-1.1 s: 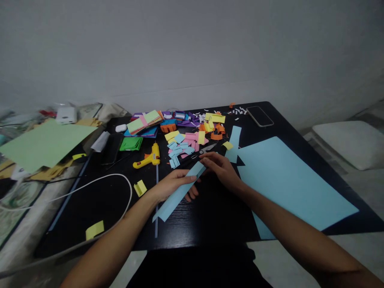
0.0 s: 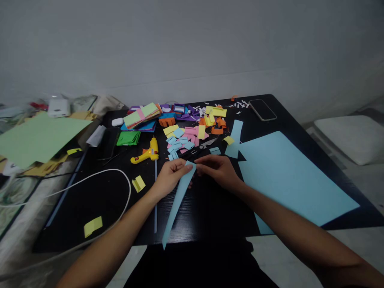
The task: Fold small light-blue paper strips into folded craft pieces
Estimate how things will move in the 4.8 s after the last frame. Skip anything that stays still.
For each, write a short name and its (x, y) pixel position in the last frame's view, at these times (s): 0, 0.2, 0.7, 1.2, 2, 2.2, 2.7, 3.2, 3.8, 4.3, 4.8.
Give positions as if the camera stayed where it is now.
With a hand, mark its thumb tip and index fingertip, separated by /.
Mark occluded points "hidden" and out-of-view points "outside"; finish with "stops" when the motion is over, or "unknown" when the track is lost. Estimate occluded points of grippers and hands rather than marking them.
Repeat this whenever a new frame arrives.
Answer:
light-blue paper strip: (179, 198) (179, 199) (177, 198) (174, 199) (179, 201) (180, 201) (184, 201) (191, 146) (202, 201) (205, 199) (207, 201)
left hand: (196, 165)/(192, 171) (194, 164)/(192, 169) (195, 167)/(192, 171) (197, 169)/(192, 173) (194, 165)/(192, 174) (192, 163)/(192, 173) (198, 169)/(197, 176) (170, 145)/(168, 150) (201, 171)/(192, 176) stops
right hand: (195, 168)/(194, 163) (195, 171)/(193, 163) (195, 171)/(194, 165) (194, 172)/(195, 169) (196, 170)/(198, 172) (196, 169)/(198, 171) (196, 168)/(198, 172) (218, 140)/(219, 146) (191, 177)/(196, 181) (194, 170)/(202, 174) (196, 167)/(198, 169)

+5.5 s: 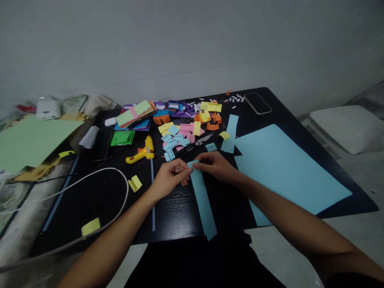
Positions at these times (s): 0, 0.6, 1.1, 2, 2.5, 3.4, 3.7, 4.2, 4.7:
light-blue paper strip: (202, 198) (204, 198) (206, 199) (212, 195) (212, 195) (207, 192) (206, 195) (193, 181) (191, 178)
left hand: (195, 170)/(189, 174) (193, 169)/(190, 174) (190, 170)/(191, 162) (191, 172)/(193, 165) (192, 172)/(193, 166) (185, 164)/(182, 169) (187, 164)/(185, 168) (167, 170)/(163, 177) (176, 180)/(183, 176)
right hand: (191, 167)/(194, 169) (191, 166)/(196, 170) (190, 167)/(194, 171) (189, 169)/(197, 173) (189, 169)/(199, 173) (188, 165)/(194, 173) (185, 171)/(193, 178) (205, 179)/(207, 182) (206, 181)/(197, 177)

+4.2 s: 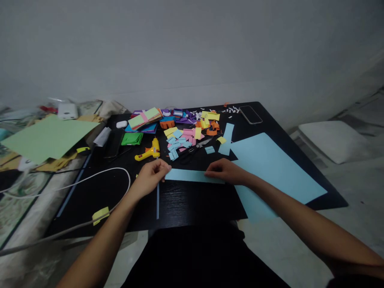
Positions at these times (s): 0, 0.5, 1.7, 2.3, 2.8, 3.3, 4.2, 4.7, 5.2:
light-blue paper strip: (193, 176) (192, 175) (196, 174) (190, 175) (185, 175) (190, 175) stops
left hand: (172, 166)/(168, 172) (179, 176)/(184, 173) (183, 185)/(193, 177) (172, 186)/(177, 179) (171, 187)/(177, 179) (173, 186)/(178, 179) (188, 160)/(188, 162) (190, 159)/(189, 162) (187, 161)/(186, 164)
right hand: (203, 175)/(206, 179) (204, 178)/(197, 174) (211, 175)/(206, 175) (218, 174)/(213, 172) (186, 182)/(184, 183) (215, 171)/(213, 168) (192, 158)/(190, 158) (192, 161)/(189, 160) (191, 164)/(187, 161)

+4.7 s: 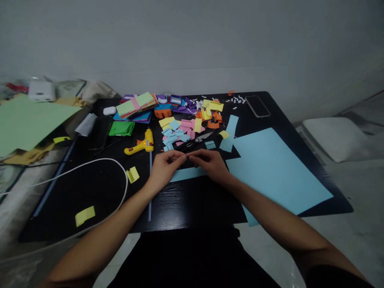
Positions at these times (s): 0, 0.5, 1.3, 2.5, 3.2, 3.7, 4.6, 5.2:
light-blue paper strip: (190, 173) (190, 173) (189, 173) (185, 163) (182, 162) (183, 162) (185, 164) (185, 165)
left hand: (187, 156)/(186, 158) (184, 158)/(183, 160) (174, 147)/(178, 160) (168, 142)/(171, 157) (183, 152)/(178, 159) (183, 152)/(181, 154) (167, 140)/(172, 152) (166, 139)/(171, 155)
right hand: (189, 158)/(186, 156) (189, 162)/(184, 158) (186, 182)/(184, 169) (185, 165)/(179, 171) (183, 166)/(179, 172) (183, 167)/(180, 173) (184, 167)/(179, 174) (183, 168)/(178, 175)

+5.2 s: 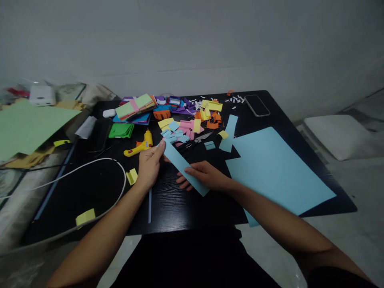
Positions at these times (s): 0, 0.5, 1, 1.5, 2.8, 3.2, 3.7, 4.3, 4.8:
light-blue paper strip: (184, 166) (184, 162) (185, 164) (185, 160) (191, 176) (189, 186) (186, 189) (177, 194) (200, 140)
left hand: (164, 141)/(170, 156) (170, 144)/(174, 155) (177, 149)/(175, 161) (184, 154)/(180, 163) (183, 154)/(184, 160) (185, 155)/(183, 163) (188, 159)/(185, 165) (189, 167)/(187, 172) (161, 145)/(162, 150)
right hand: (182, 169)/(177, 177) (183, 166)/(178, 173) (181, 176)/(182, 179) (183, 172)/(182, 173) (191, 159)/(193, 161) (185, 171)/(193, 164) (189, 161)/(192, 156) (188, 161)/(192, 163) (222, 128)/(223, 133)

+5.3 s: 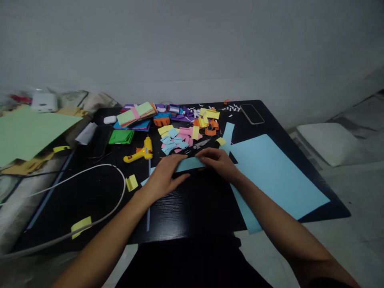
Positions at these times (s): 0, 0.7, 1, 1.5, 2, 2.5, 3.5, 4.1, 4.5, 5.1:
left hand: (187, 175)/(189, 157) (187, 177)/(189, 162) (185, 172)/(186, 160) (184, 170)/(186, 162) (185, 171)/(187, 163) (185, 171)/(187, 164) (183, 168)/(185, 165) (183, 168)/(186, 166) (183, 169)/(186, 167) (183, 168)/(184, 168)
right hand: (198, 159)/(196, 157) (194, 173)/(190, 161) (195, 170)/(192, 158) (193, 172)/(192, 158) (193, 171)/(191, 160) (194, 161)/(195, 163) (197, 159)/(196, 155) (198, 153)/(195, 156) stops

